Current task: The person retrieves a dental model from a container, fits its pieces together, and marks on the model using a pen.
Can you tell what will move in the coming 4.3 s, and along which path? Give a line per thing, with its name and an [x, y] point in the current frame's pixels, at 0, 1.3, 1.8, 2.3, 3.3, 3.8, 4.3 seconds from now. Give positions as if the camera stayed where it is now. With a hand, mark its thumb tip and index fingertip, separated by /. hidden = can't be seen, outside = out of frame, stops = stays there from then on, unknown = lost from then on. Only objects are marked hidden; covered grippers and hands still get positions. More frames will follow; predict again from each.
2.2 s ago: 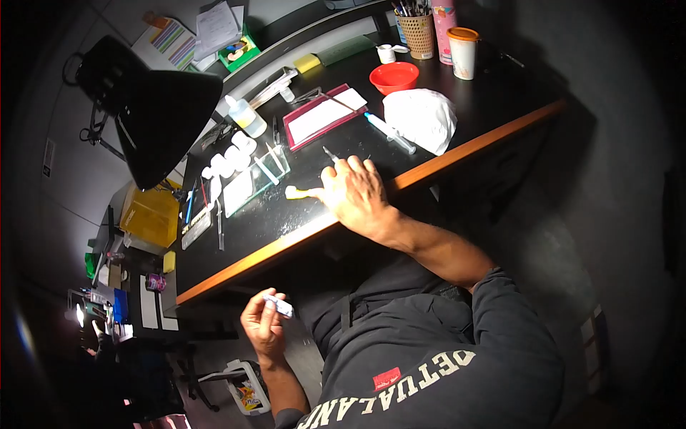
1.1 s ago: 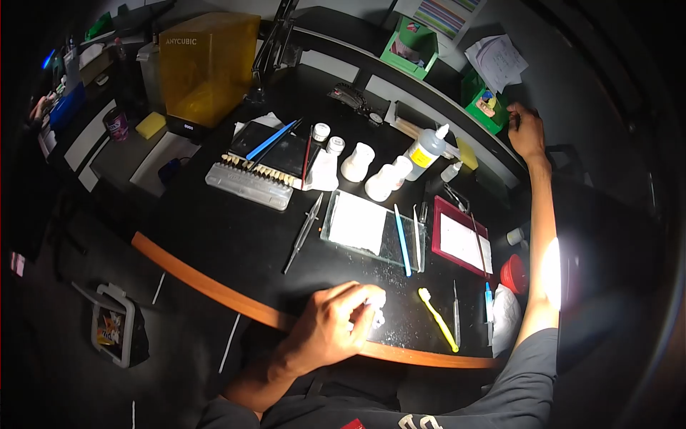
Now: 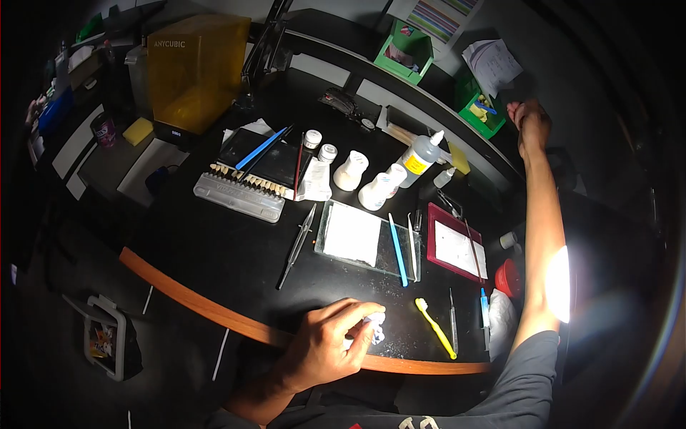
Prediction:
yellow upper dental cast with writing: [481, 109] [489, 103] [513, 131] [466, 281] [370, 295] [371, 305] [361, 314]
left hand: [368, 324]/[380, 309] [368, 320]/[377, 305] [368, 315]/[370, 311] [365, 322]/[367, 312] [387, 320]/[382, 283] [377, 325]/[378, 290] [366, 335]/[361, 295]
right hand: [523, 98]/[518, 107] [495, 92]/[493, 95] [527, 129]/[522, 123] [486, 284]/[484, 271] [451, 313]/[447, 300] [440, 313]/[437, 302] [486, 219]/[485, 209]

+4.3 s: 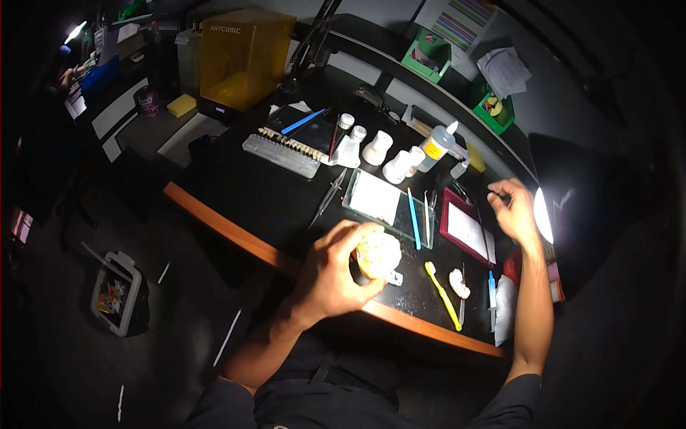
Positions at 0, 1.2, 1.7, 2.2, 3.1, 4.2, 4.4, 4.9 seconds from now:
yellow upper dental cast with writing: [378, 254] [375, 246] [375, 244] [372, 243] [409, 283] [418, 283] [418, 286] [409, 288]
yellow lower dental arch cast: [493, 105] hidden hidden [521, 125] [466, 294] [437, 293] [439, 298] [434, 303]
left hand: [381, 273]/[380, 229] [378, 266]/[375, 220] [376, 263]/[375, 214] [376, 263]/[373, 216] [404, 296]/[414, 260] [425, 303]/[417, 261] [425, 307]/[418, 262] [411, 313]/[409, 258]
right hand: [493, 197]/[492, 188] [492, 104]/[510, 99] [496, 93]/[512, 93] [539, 125]/[545, 120] [461, 298]/[461, 275] [423, 308]/[440, 275] [419, 314]/[444, 280] [409, 324]/[443, 287]

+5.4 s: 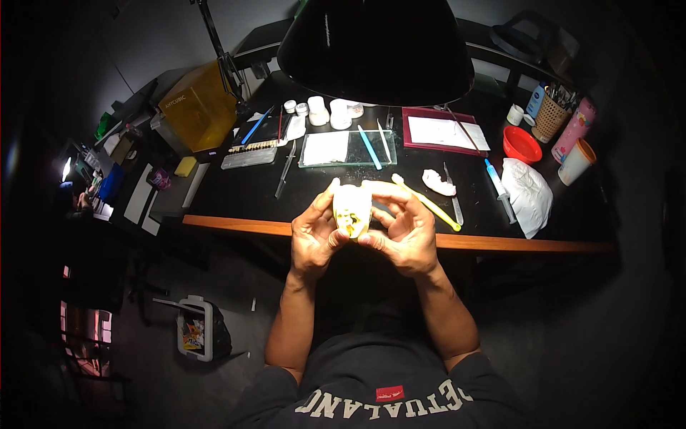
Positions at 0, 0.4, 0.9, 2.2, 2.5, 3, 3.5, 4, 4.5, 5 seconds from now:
yellow upper dental cast with writing: [344, 208] [350, 203] [351, 201] [345, 197] [332, 192] [320, 191] [320, 194] [323, 195] [325, 199] [328, 200]
yellow lower dental arch cast: [362, 210] [366, 207] [367, 205] [356, 210] [341, 205] [328, 203] [329, 206] [330, 212] [329, 216] [334, 217]
left hand: [343, 238]/[336, 181] [348, 228]/[347, 177] [344, 221]/[345, 176] [375, 209]/[349, 180] [361, 205]/[345, 186] [344, 203]/[327, 180] [344, 204]/[326, 180] [347, 211]/[326, 184] [347, 213]/[329, 185] [352, 216]/[329, 184]
right hand: [362, 241]/[377, 189] [361, 233]/[383, 190] [362, 228]/[383, 191] [338, 228]/[371, 201] [353, 241]/[371, 221] [426, 419]/[425, 427] [412, 428]/[403, 416] [410, 106]/[403, 103] [403, 106]/[391, 104] [423, 112]/[417, 102]

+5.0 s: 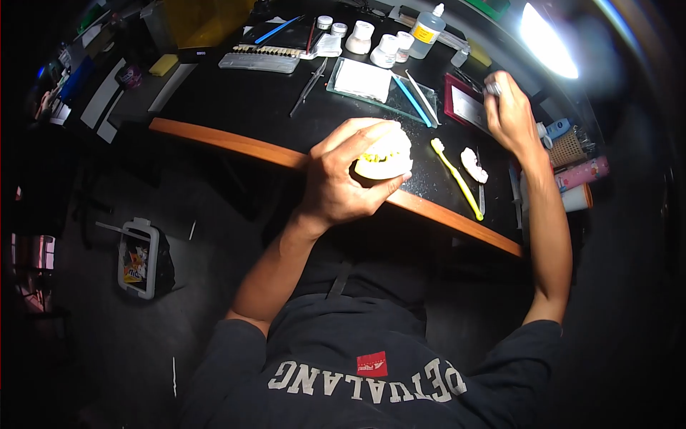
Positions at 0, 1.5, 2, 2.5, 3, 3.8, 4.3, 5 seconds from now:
black and clear pen: [492, 88] [425, 222] [425, 222] [426, 221] [425, 221] [424, 219] [466, 215] [460, 204]
left hand: [404, 173]/[397, 127] [393, 163]/[407, 132] stops
right hand: [491, 95]/[492, 84] [386, 188]/[404, 181] [386, 188]/[401, 181] [386, 188]/[401, 181] [385, 187]/[402, 180] [382, 188]/[399, 180] [428, 184]/[447, 180] [426, 171]/[440, 165]

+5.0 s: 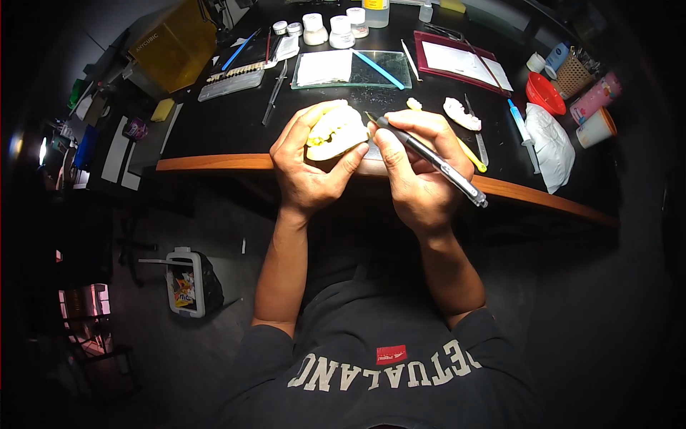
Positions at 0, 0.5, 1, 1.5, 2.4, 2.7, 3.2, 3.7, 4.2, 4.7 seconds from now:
yellow upper dental cast with writing: [332, 123] [333, 127] [343, 130] [345, 132] [347, 133] [347, 132] [346, 133] [342, 136] [340, 140] [340, 142]
yellow lower dental arch cast: [340, 145] [340, 152] [340, 159] [340, 160] [342, 161] [343, 161] [341, 161] [344, 158] [341, 162] [342, 163]
black and clear pen: [429, 158] [429, 176] [416, 193] [415, 188] [417, 187] [418, 185] [417, 186] [442, 165] [431, 171] [431, 172]
left hand: [363, 144]/[340, 106] [361, 151]/[339, 112] [358, 152]/[353, 111] [361, 152]/[353, 111] [361, 153]/[354, 111] [361, 154]/[354, 112] [360, 153]/[355, 111] [363, 162]/[355, 117] [364, 165]/[361, 126] [364, 167]/[362, 126]
right hand: [379, 134]/[392, 122] [367, 157]/[386, 140] [366, 165]/[380, 152] [364, 162]/[377, 150] [365, 162]/[379, 149] [365, 163]/[379, 148] [365, 164]/[378, 148] [383, 154]/[396, 144] [373, 158]/[380, 147] [372, 159]/[381, 149]

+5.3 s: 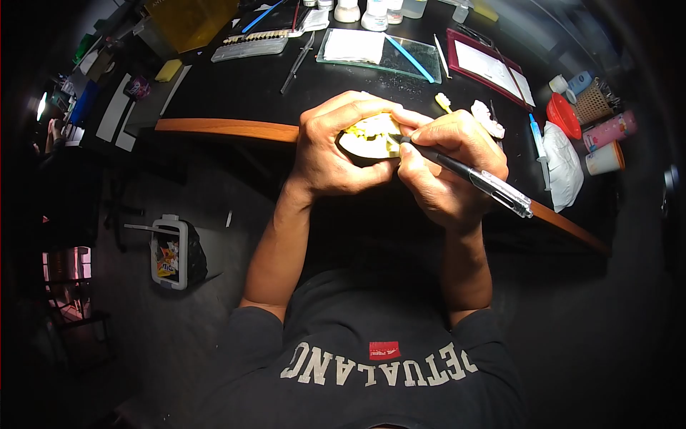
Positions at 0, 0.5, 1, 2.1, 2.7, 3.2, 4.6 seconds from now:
yellow upper dental cast with writing: [372, 124] [373, 126] [373, 126] [373, 128] [374, 127] [375, 122] [416, 97]
yellow lower dental arch cast: [370, 147] [369, 148] [370, 148] [371, 149] [371, 149] [374, 145] [430, 117]
left hand: [388, 153]/[398, 113] [392, 154]/[400, 112] [393, 152]/[402, 114] [392, 155]/[400, 110] [391, 156]/[398, 112] [390, 153]/[394, 108] [444, 124]/[426, 77]
right hand: [407, 147]/[422, 139] [407, 147]/[421, 141] [401, 149]/[418, 141] [400, 149]/[418, 143] [402, 150]/[420, 144] [428, 152]/[437, 146] [415, 134]/[447, 108]

